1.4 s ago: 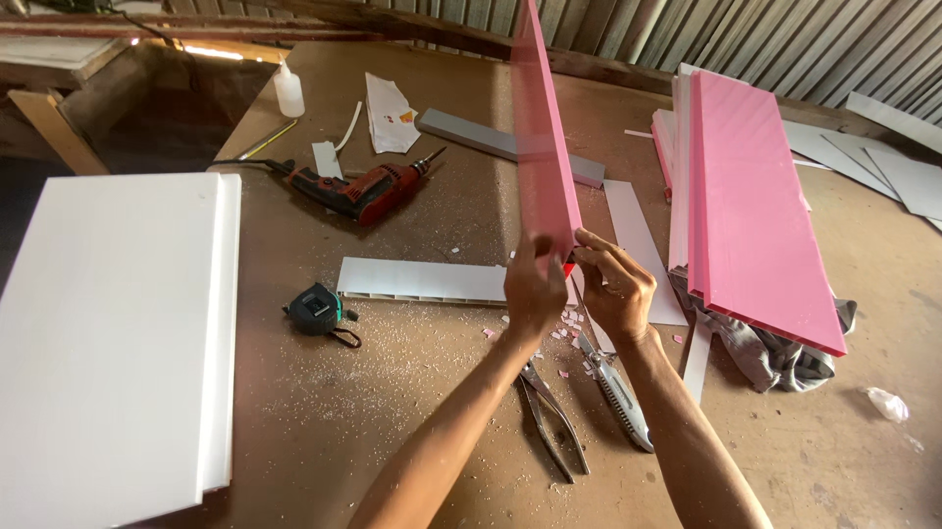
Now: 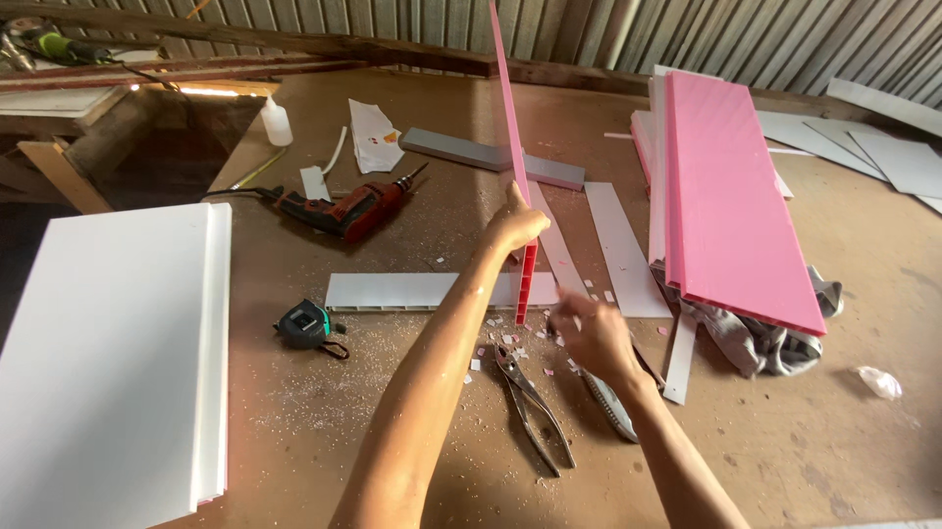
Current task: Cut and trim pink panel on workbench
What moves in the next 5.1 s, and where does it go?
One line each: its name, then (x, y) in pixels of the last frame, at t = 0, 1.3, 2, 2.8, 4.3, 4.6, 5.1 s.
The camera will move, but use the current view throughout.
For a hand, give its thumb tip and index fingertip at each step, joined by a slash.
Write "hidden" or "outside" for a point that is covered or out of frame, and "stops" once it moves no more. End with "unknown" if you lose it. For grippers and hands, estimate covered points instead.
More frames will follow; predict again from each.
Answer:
pink hollow plastic panel: (515, 169) (518, 159) (514, 162) (512, 155) (522, 162) (521, 163) (540, 160)
grey utility knife: (609, 404) (571, 349) (552, 331) (554, 334) (556, 335) (543, 328) (547, 323)
left hand: (540, 233)/(509, 187) (561, 227)/(529, 212) (568, 232)/(531, 210) (568, 230)/(529, 210) (571, 233)/(534, 212) (564, 231)/(528, 212) (573, 239)/(537, 222)
right hand: (554, 320)/(551, 318) (560, 333)/(565, 309) (557, 282)/(559, 257) (560, 280)/(562, 261) (563, 283)/(558, 265) (556, 284)/(555, 263) (547, 286)/(543, 258)

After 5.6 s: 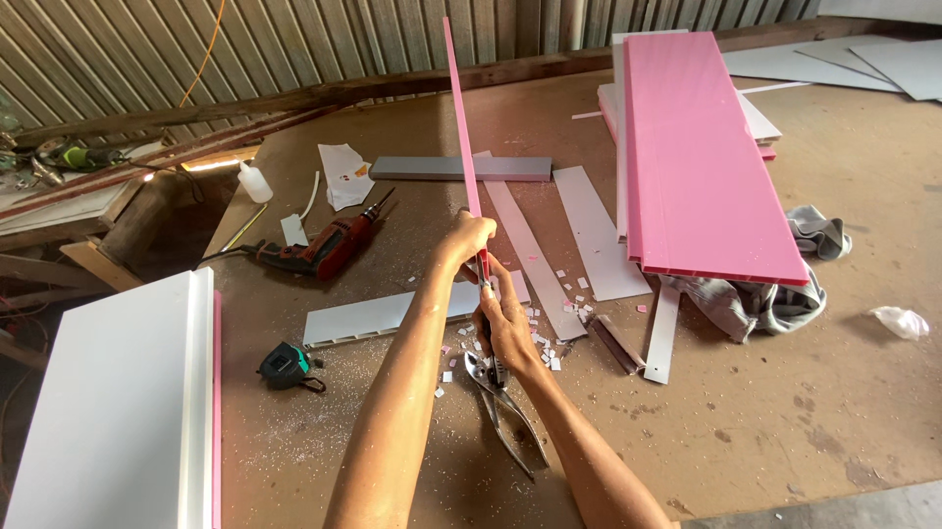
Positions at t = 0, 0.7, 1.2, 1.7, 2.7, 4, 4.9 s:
pink hollow plastic panel: (468, 169) (464, 169) (464, 187) (451, 180) (449, 235) (435, 175) (447, 188)
grey utility knife: (490, 335) (486, 332) (594, 355) (624, 399) (608, 400) stops
left hand: (507, 246)/(490, 236) (498, 243)/(480, 235) (495, 214)/(458, 172) (482, 251)/(458, 211) (408, 343)/(414, 315) (459, 206)/(454, 209) (457, 229)/(456, 218)
right hand: (487, 290)/(483, 259) (479, 292)/(481, 261) (551, 356)/(559, 331) (580, 381)/(594, 349) (524, 337)/(526, 311) (439, 225)/(447, 226) (599, 400)/(612, 364)

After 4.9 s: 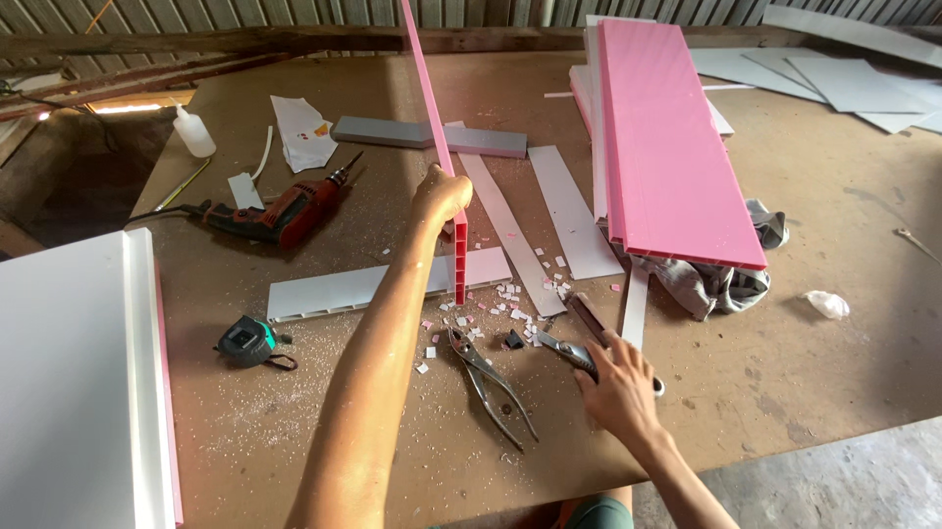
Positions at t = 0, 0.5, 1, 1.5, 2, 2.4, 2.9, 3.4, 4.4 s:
pink hollow plastic panel: (443, 154) (439, 147) (432, 134) stops
metal slip-joint pliers: (489, 385) (478, 370) (522, 360) (487, 326) (490, 315) (482, 314) (483, 314) (485, 307) (472, 302)
left hand: (454, 198)/(449, 187) (459, 207)/(460, 203) (457, 197)/(453, 193) (462, 194)/(451, 190) (465, 195)/(453, 191) (465, 193)/(453, 190) (471, 196)/(450, 191) (469, 196)/(452, 191) (471, 211)/(451, 200)
right hand: (577, 373)/(589, 339) (474, 398)/(499, 370) (544, 349)/(532, 371) (493, 364)/(466, 319) (488, 353)/(468, 304) (458, 319)/(457, 318) (454, 306)/(464, 333) (476, 312)/(473, 341) (458, 321)/(464, 330)

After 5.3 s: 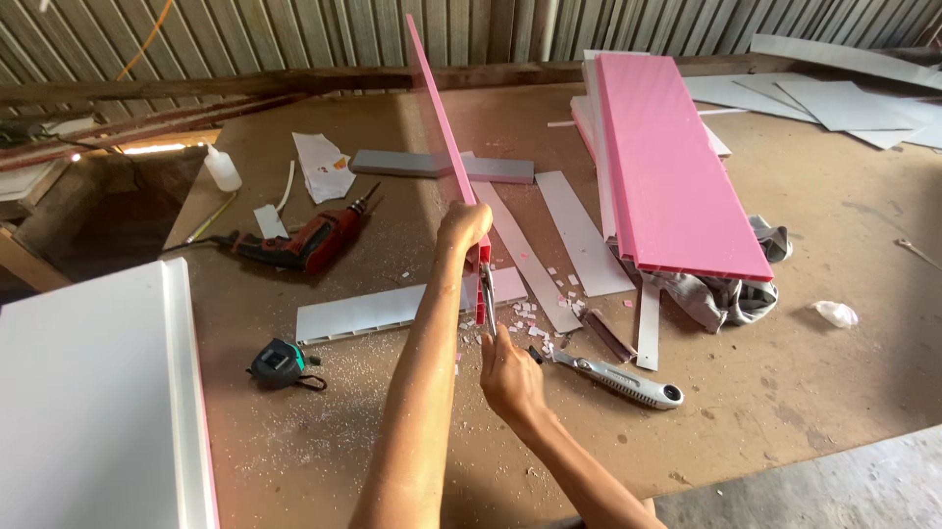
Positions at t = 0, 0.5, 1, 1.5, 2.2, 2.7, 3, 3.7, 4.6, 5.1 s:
pink hollow plastic panel: (459, 169) (458, 163) (463, 171) (465, 168) (455, 168) (457, 172) (447, 166) (431, 158) stops
grey utility knife: (623, 381) (623, 381) (623, 381) (623, 381) (623, 381) (623, 381) (623, 381) (571, 246) (544, 229) (552, 221)
metal slip-joint pliers: (492, 320) (505, 295) (494, 318) (509, 297) (491, 370) (491, 396) (511, 408) stops
left hand: (494, 235)/(480, 229) (493, 234)/(477, 223) (498, 238)/(476, 225) (494, 233)/(477, 224) (475, 223)/(473, 221) (479, 219)/(479, 223) (483, 213)/(474, 217) (505, 211)/(458, 201) (509, 198)/(463, 197) (509, 206)/(458, 200)
right hand: (483, 340)/(491, 336) (505, 329)/(513, 327) (491, 343)/(495, 343) (522, 322)/(520, 326) (490, 395)/(503, 374) (503, 433)/(530, 414) (593, 377)/(614, 357) (551, 293)/(503, 243) (528, 259)/(504, 238) (532, 253)/(524, 241)

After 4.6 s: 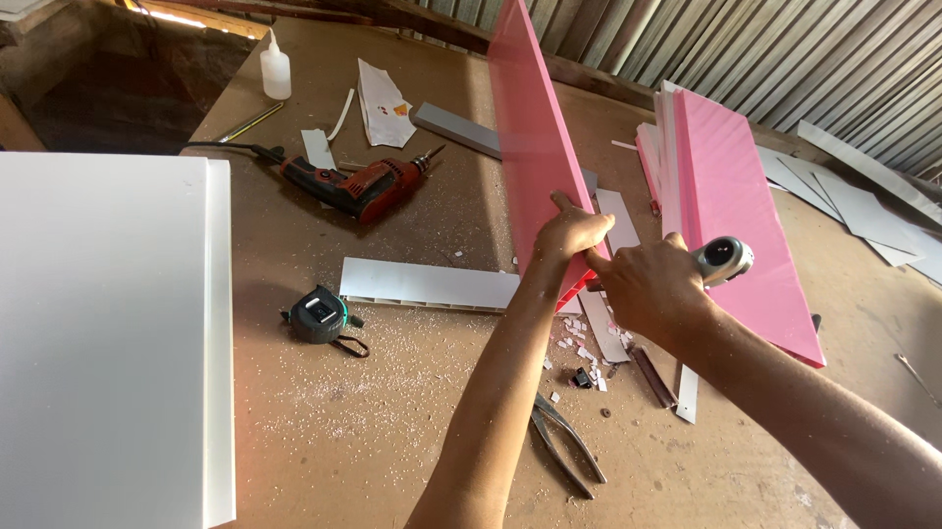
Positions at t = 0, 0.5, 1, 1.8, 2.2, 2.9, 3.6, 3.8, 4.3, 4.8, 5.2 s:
pink hollow plastic panel: (537, 147) (539, 150) (542, 153) (545, 159) (544, 159) (544, 156) (568, 157) (580, 157) (544, 151) (573, 156) (560, 155)
grey utility knife: (680, 269) (691, 263) (700, 262) (700, 261) (699, 258) (730, 336) (566, 341) (566, 337) (563, 336) (566, 326) (564, 325)
left hand: (616, 216)/(550, 195) (621, 226)/(552, 198) (614, 232)/(557, 199) (611, 237)/(561, 200) (606, 241)/(560, 198) (589, 228)/(544, 197) (592, 226)/(549, 217) (604, 233)/(557, 225) (551, 212)/(521, 210) (599, 227)/(558, 218) (580, 217)/(541, 212)
right hand: (633, 289)/(604, 257) (638, 284)/(625, 267) (641, 282)/(627, 268) (639, 283)/(649, 284) (637, 277)/(652, 286) (632, 326)/(639, 306) (571, 302)/(564, 267) (575, 299)/(569, 263) (570, 297)/(567, 262) (564, 294)/(567, 261) (560, 299)/(566, 267)

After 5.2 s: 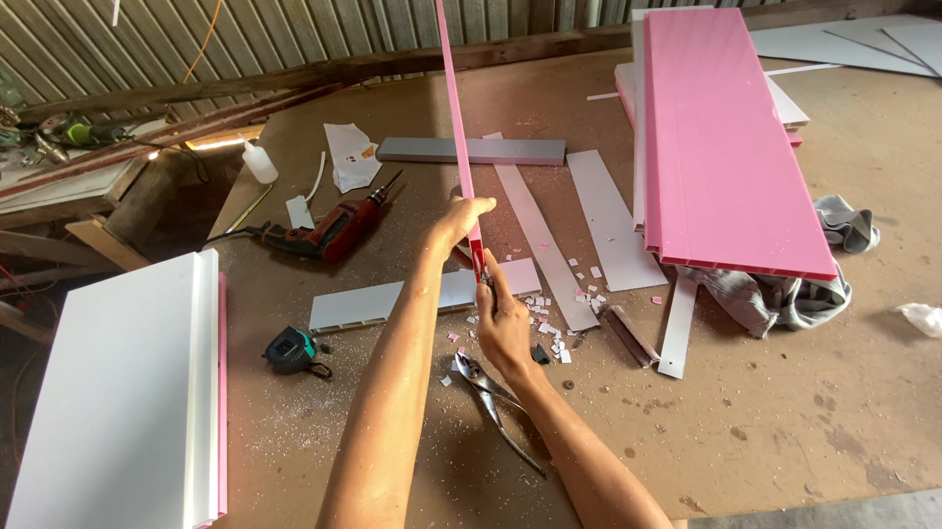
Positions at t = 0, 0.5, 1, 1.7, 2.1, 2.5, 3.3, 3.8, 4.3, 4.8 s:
pink hollow plastic panel: (462, 150) (464, 152) (463, 152) (462, 161) (445, 155) stops
grey utility knife: (492, 312) (488, 323) (491, 316) (494, 328) (499, 335) (503, 334) (491, 328) (486, 328) (502, 332) (503, 332)

